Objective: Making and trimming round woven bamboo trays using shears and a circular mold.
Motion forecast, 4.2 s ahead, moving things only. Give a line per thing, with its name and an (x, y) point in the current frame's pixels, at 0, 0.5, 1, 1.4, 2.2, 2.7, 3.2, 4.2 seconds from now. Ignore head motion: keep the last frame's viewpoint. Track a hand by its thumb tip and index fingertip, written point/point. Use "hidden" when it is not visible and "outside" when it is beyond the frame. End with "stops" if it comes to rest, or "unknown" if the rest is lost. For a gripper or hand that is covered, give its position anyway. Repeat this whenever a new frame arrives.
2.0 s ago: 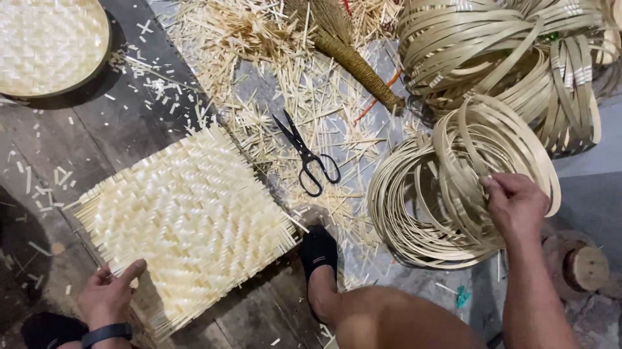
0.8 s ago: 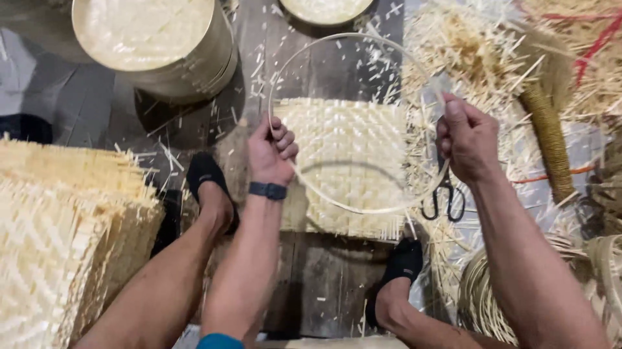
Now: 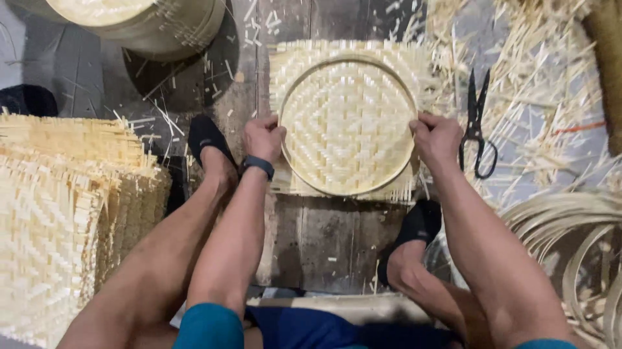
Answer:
woven bamboo mat: (347, 121) (347, 121) (347, 121) (353, 114) (351, 128) (352, 135) (343, 126) (367, 130)
thin bamboo hoop: (348, 124) (351, 127) (351, 127) (354, 122) (352, 138) (352, 143) (342, 133) (360, 126)
left hand: (281, 130)/(277, 119) (286, 135)/(280, 127) (287, 132)/(283, 126) (343, 63)/(340, 44) (339, 67)/(333, 76) (338, 63)/(330, 72) (304, 74)/(303, 92) (245, 98)/(262, 101)
right hand: (414, 124)/(417, 115) (420, 120)/(424, 114) (419, 121)/(419, 118) (326, 186)/(330, 144) (359, 68)/(366, 83) (388, 77)/(388, 97) (400, 71)/(405, 79) (476, 106)/(454, 99)

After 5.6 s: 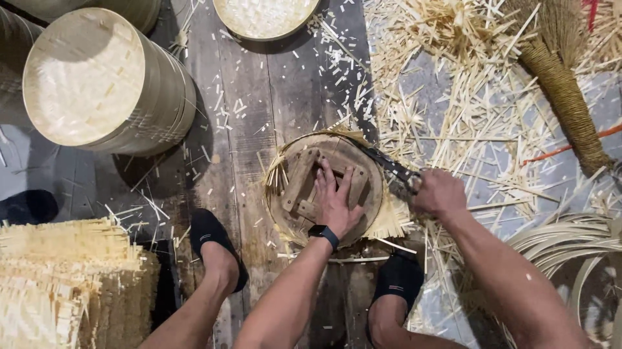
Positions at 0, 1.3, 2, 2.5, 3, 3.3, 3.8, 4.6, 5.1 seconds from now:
black metal shears: (398, 172) (381, 160) (396, 169) (390, 185) (404, 183) (397, 177) (396, 168) (374, 159) (370, 160)
left hand: (360, 207)/(351, 164) (359, 218)/(336, 176) (340, 241)/(346, 197) (346, 241)/(345, 200) (362, 181)/(308, 169) (361, 195)/(312, 165) (356, 218)/(329, 167) (347, 235)/(341, 179) (362, 198)/(318, 176)
right hand: (402, 191)/(425, 192) (396, 171)/(417, 175) (410, 190)/(427, 180) (401, 215)/(427, 202) (406, 198)/(434, 203) (412, 190)/(423, 195) (421, 187)/(433, 189) (392, 175)/(410, 170) (390, 177)/(412, 172)

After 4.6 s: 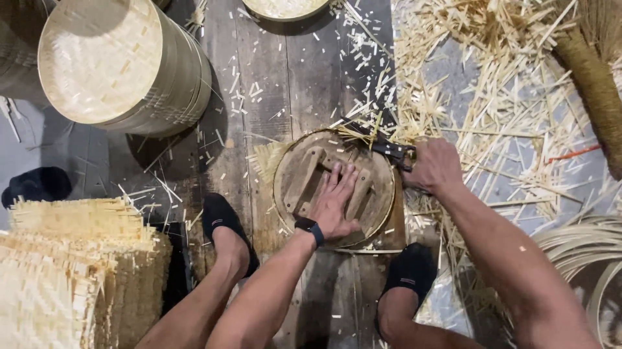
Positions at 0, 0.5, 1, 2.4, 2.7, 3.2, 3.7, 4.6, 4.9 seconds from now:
black metal shears: (389, 149) (385, 151) (385, 150) (384, 150) (454, 143) (483, 158) stops
left hand: (358, 226)/(355, 169) (375, 189)/(331, 165) (370, 211)/(340, 168) (331, 235)/(358, 200) (323, 228)/(349, 208) (369, 136)/(366, 132) (354, 131)/(349, 129) (302, 227)/(301, 229) (303, 217)/(302, 213)
right hand: (407, 167)/(426, 163) (405, 169)/(428, 165) (408, 166)/(425, 164) (405, 169)/(432, 170) (460, 166)/(471, 168) (395, 195)/(398, 196) (392, 196)/(393, 198) (380, 215)/(385, 215) (390, 203)/(402, 194)

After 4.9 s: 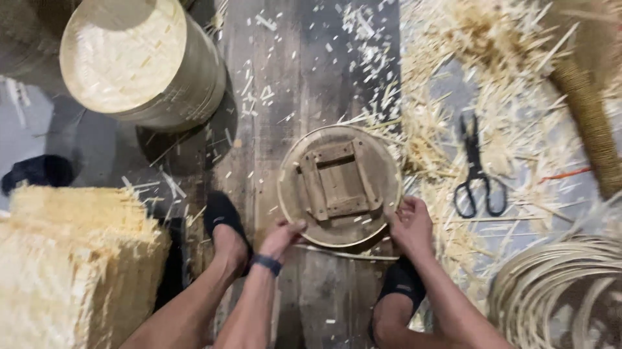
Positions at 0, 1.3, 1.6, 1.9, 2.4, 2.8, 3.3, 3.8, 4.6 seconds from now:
round wooden mold: (340, 185) (407, 207) (352, 200) (351, 211) (312, 190) (312, 190) (312, 190) (312, 190) hidden
thin bamboo hoop: (340, 185) outside stops
woven bamboo mat: hidden (11, 296) (11, 296) outside outside (329, 174) (349, 182) (370, 185) (330, 181)
left hand: (303, 223)/(302, 219) (302, 138)/(298, 129) (177, 219)/(139, 166) unknown
right hand: (388, 212)/(400, 204) (468, 206)/(444, 190) (419, 185)/(396, 175) (431, 206)/(412, 197) (393, 211)/(386, 215) (453, 179)/(414, 182) (407, 189)/(420, 181) (346, 226)/(348, 194) (537, 207)/(574, 186)

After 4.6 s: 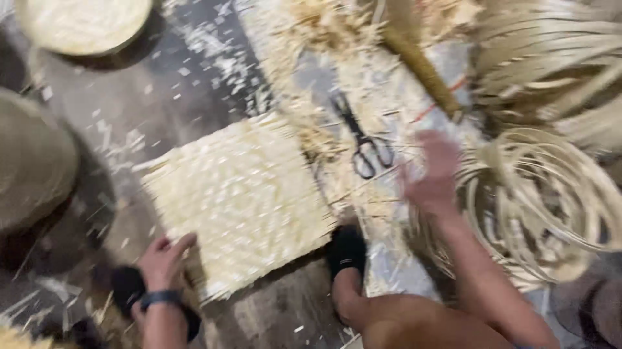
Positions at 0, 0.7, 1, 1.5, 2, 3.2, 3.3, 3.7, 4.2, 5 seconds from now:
woven bamboo mat: (238, 208) (240, 202) (239, 197) (253, 199) (253, 199) (253, 199) (253, 199) (253, 199) (253, 199) (261, 196)
thin bamboo hoop: hidden (583, 217) (567, 215) outside (249, 143) (259, 188) (259, 184) (265, 191) (267, 191) (266, 199)
left hand: (191, 236)/(172, 238) (194, 226)/(177, 228) (194, 222)/(177, 224) (209, 210)/(155, 195) (137, 187)/(160, 183) (199, 218)/(194, 214) (200, 218)/(194, 214) (205, 221)/(196, 214) (207, 217)/(202, 213) (225, 137)/(225, 138)
right hand: (404, 166)/(419, 140) (594, 216)/(602, 226) (575, 228)/(598, 222) (596, 191)/(614, 194) (322, 107)/(307, 107) (305, 160)/(310, 150) (306, 157)/(311, 148) (308, 159)/(313, 150) (311, 163)/(314, 155) (243, 135)/(240, 129)

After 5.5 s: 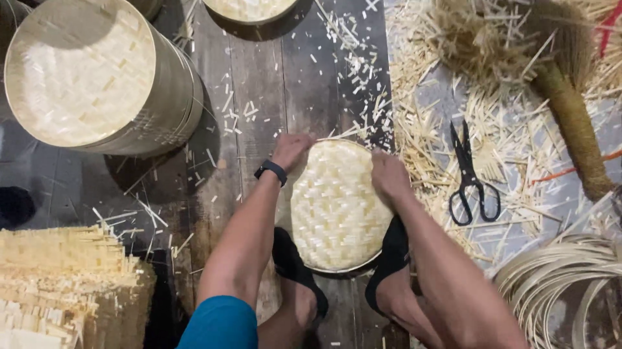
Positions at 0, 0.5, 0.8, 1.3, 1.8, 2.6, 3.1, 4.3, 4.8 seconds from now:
black metal shears: (467, 177) (467, 177) (467, 177) (467, 177) (467, 177) (452, 222) (409, 195) (389, 188) (397, 190)
round wooden mold: hidden hidden hidden hidden (353, 207) (333, 221) stops
woven bamboo mat: (340, 206) (336, 194) (351, 160) (318, 207) (350, 208) (332, 221) stops
thin bamboo hoop: (340, 207) (336, 195) (351, 161) (317, 208) (350, 208) (332, 221) stops
left hand: (315, 141)/(312, 149) (275, 151)/(275, 159) (266, 146)/(268, 151) (253, 190)/(271, 189) (265, 181)/(277, 182) (370, 223)/(351, 187) (367, 234)/(358, 193) (368, 238)/(337, 200) (350, 258)/(343, 211)
right hand: (378, 150)/(379, 161) (404, 137)/(404, 151) (524, 112)/(534, 132) (390, 184)/(375, 190) (431, 201)/(407, 201) (441, 239)/(455, 239) (425, 220)/(441, 218) (404, 205)/(424, 202) (409, 206)/(424, 200)

